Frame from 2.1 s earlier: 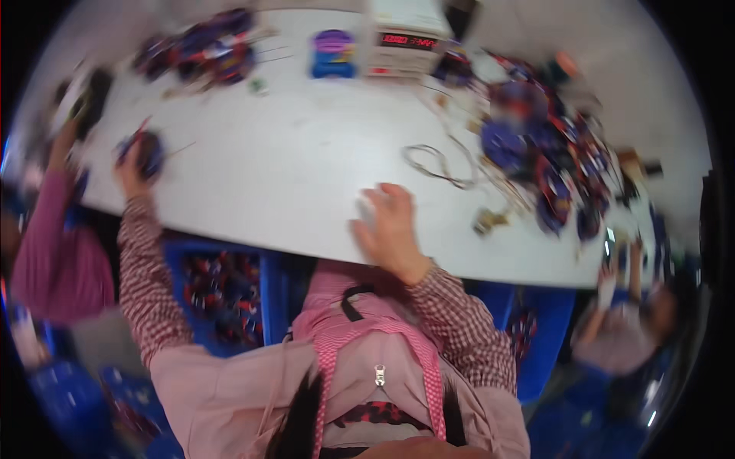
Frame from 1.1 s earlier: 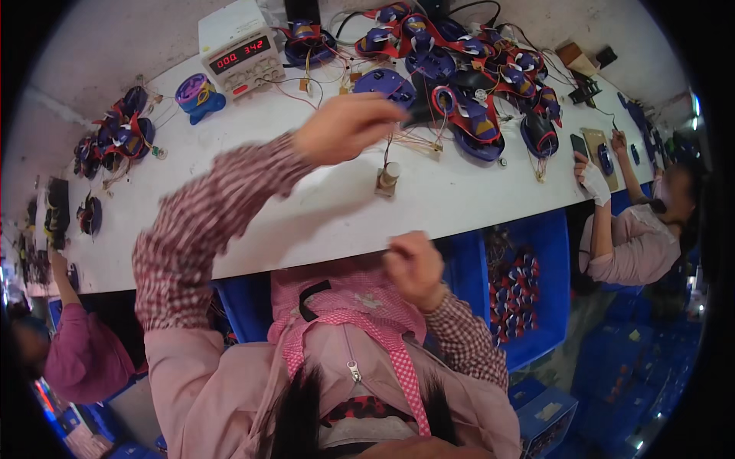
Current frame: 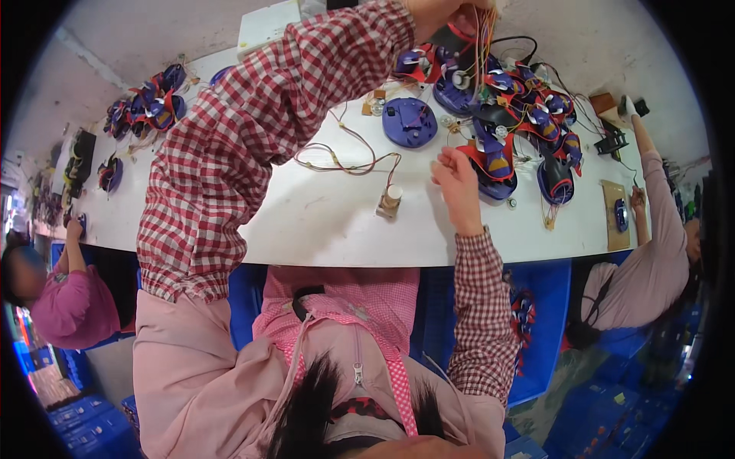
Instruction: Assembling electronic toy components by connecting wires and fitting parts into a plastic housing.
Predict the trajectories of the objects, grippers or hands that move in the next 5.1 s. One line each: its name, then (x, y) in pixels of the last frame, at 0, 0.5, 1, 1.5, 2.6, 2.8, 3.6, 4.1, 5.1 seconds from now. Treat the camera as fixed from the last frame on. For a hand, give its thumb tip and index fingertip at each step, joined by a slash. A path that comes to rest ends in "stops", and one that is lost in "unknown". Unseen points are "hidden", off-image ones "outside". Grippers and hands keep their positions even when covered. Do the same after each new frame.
purple toy figure with red wings and wires: (459, 25) outside (182, 80) (202, 165) (221, 182) stops
round purple toy base: (409, 122) (413, 58) (332, 175) (357, 186) (334, 209) (342, 209) (314, 208) (314, 220) (308, 221)
wired battery test probe: (389, 202) (389, 202) (389, 202) (389, 202) (389, 202) (389, 202) (389, 202) (366, 188) (315, 204)
right hand: (442, 161)/(446, 155) (416, 80)/(443, 74) (337, 146)/(339, 154) (354, 182)/(365, 171) (348, 226)/(357, 199) (358, 224)/(374, 205) (383, 217)/(399, 205) (375, 178)/(376, 173) (323, 198)/(326, 189)

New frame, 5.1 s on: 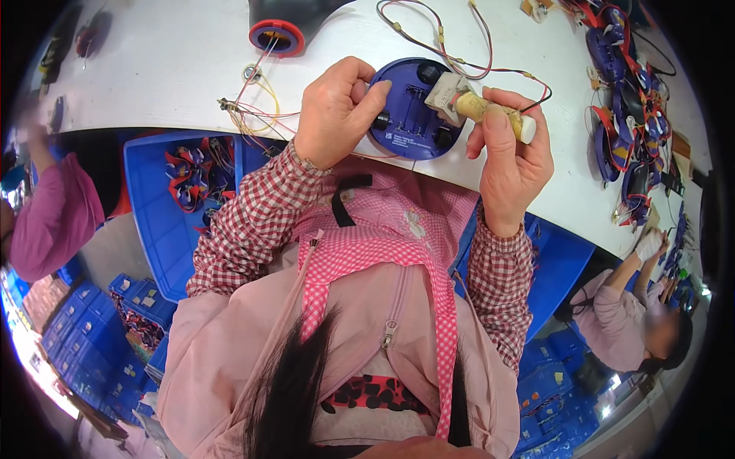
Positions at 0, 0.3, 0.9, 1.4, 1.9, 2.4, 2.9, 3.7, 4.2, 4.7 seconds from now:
purple toy figure with red wings and wires: (285, 21) (285, 21) (285, 21) (285, 21) (285, 21) (303, 11) (288, 2) (325, 20) stops
round purple toy base: (415, 109) (416, 111) (419, 107) (418, 103) (426, 109) (439, 118) stops
wired battery test probe: (477, 109) (457, 113) (440, 118) (424, 122) (444, 114) (468, 120) stops
left hand: (384, 87)/(373, 82) (388, 87)/(376, 82) (394, 84)/(381, 80) (391, 80)/(377, 80) (402, 93)/(386, 71) (328, 12)/outside (300, 8)/outside (286, 53)/(287, 31) (276, 93)/(289, 71) (285, 92)/(291, 75)
right hand: (497, 109)/(491, 92) (469, 117)/(471, 99) (434, 125)/(451, 108) (415, 124)/(428, 111) (438, 107)/(449, 100) (434, 176)/(450, 159) (244, 122)/(234, 104) (320, 104)/(315, 86) (279, 124)/(276, 100) (287, 126)/(292, 111)

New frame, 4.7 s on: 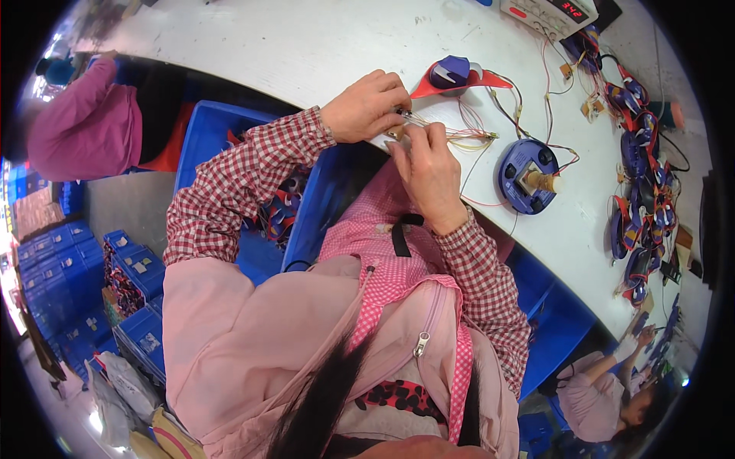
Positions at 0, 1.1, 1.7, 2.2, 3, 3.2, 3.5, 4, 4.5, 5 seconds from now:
purple toy figure with red wings and wires: (452, 76) (452, 76) (452, 76) (447, 70) (425, 67) stops
left hand: (398, 119)/(408, 107) (401, 151)/(406, 138) (404, 151)/(407, 135) (410, 156)/(414, 140) (419, 149)/(423, 134) (421, 150)/(424, 135) (418, 154)/(421, 138) (420, 169)/(425, 157) (423, 180)/(418, 152) (422, 183)/(421, 161)
right hand: (394, 147)/(405, 136) (493, 138)/(496, 128) (480, 142)/(484, 133) (468, 67)/(479, 55) (488, 122)/(485, 99) (485, 125)/(486, 102) (432, 189)/(444, 171) (427, 201)/(435, 188) (437, 203)/(444, 195) (436, 202)/(443, 195)

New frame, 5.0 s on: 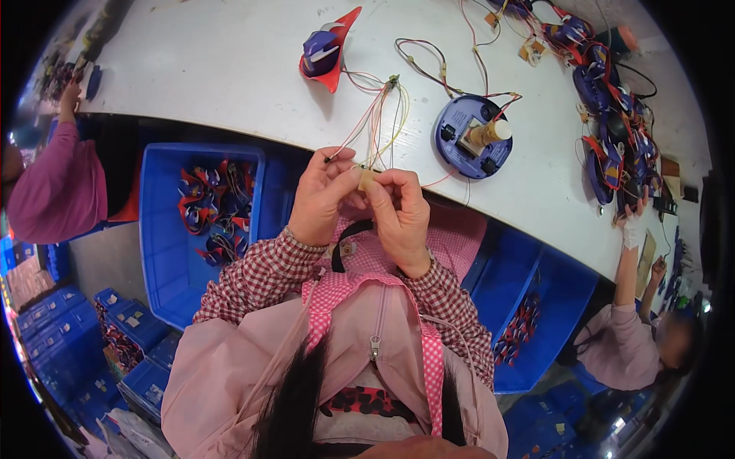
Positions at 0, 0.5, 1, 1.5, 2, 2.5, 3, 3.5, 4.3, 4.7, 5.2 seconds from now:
round purple toy base: (472, 137) (472, 137) (472, 137) (472, 137) (472, 137) (484, 130) (480, 131) (489, 138) (491, 142) stops
left hand: (354, 172)/(350, 151) (359, 183)/(350, 162) (359, 183)/(349, 161) (331, 170)/(315, 145) (409, 214)/(403, 142) (461, 199)/(465, 105) (460, 189)/(462, 94) (457, 189)/(483, 98) (456, 190)/(488, 102) (454, 188)/(490, 104) (465, 198)/(491, 105)
right hand: (371, 187)/(378, 179) (370, 199)/(381, 188) (370, 196)/(380, 189) (372, 218)/(386, 200) (492, 211)/(505, 193) (472, 207)/(484, 183) (485, 209)/(492, 195) (495, 210)/(498, 201) (493, 207)/(497, 199) (488, 211)/(498, 198) unknown

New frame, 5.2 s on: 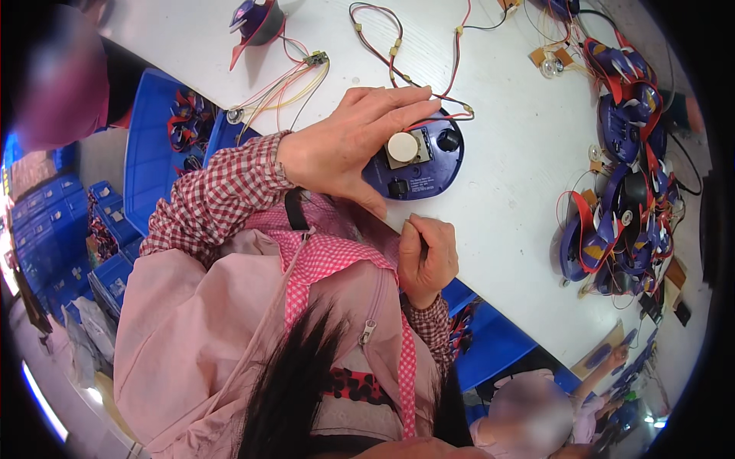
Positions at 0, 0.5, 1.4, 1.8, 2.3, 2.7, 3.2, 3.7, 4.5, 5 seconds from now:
purple toy figure with red wings and wires: (256, 21) (256, 21) (256, 21) (256, 21) (256, 21) (256, 21) (256, 21) (269, 17) (445, 143) (180, 57)
round purple toy base: (417, 154) (419, 156) (420, 155) (420, 155) (441, 141) (437, 138) (422, 136) (422, 136) (456, 163) (208, 84)
wired battery test probe: (405, 147) (405, 147) (405, 147) (405, 147) (434, 159) (484, 190) (517, 177) stops

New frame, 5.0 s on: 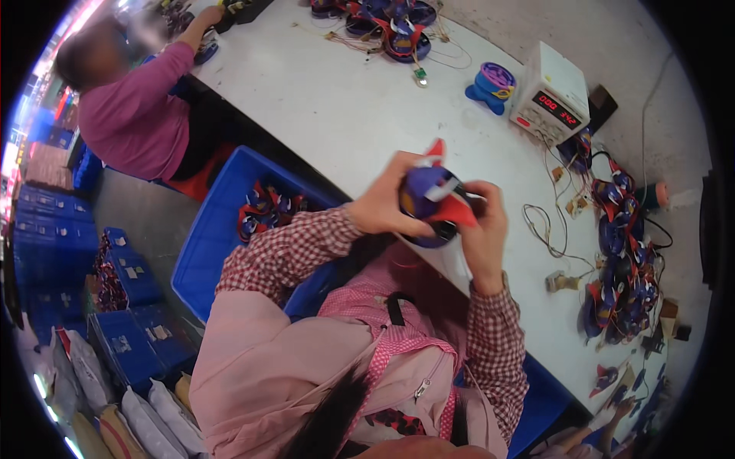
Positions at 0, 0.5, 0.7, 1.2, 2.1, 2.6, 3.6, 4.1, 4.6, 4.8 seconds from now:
purple toy figure with red wings and wires: (434, 193) (288, 65) (282, 47) (326, 40) stops
round purple toy base: (432, 218) (294, 77) (289, 57) (328, 48) stops
purple toy figure with red wings and wires: (599, 308) (599, 308) (599, 308) (599, 308) (570, 334) (657, 361) (438, 177) (437, 149) (443, 126) (443, 126)
round purple toy base: (590, 319) (590, 319) (590, 319) (590, 319) (562, 357) (578, 388) (515, 312) (508, 281) (507, 277) (499, 278)
left hand: (430, 234)/(430, 167) (288, 70)/(280, 59) (276, 46)/(261, 51) (302, 54)/(296, 48) (563, 330)/(584, 340) (651, 373)/(674, 347) (419, 176)/(451, 170) (425, 150)/(460, 158) (480, 255)/(487, 232) (494, 255)/(492, 238)
right hand: (454, 201)/(465, 189) (387, 193)/(401, 175) (448, 264)/(456, 259) (585, 338)/(579, 336) (565, 358)/(564, 352) (572, 395)/(573, 389) (538, 307)/(538, 293) (528, 279)/(527, 267) (540, 303)/(536, 300) (572, 292)/(580, 288)

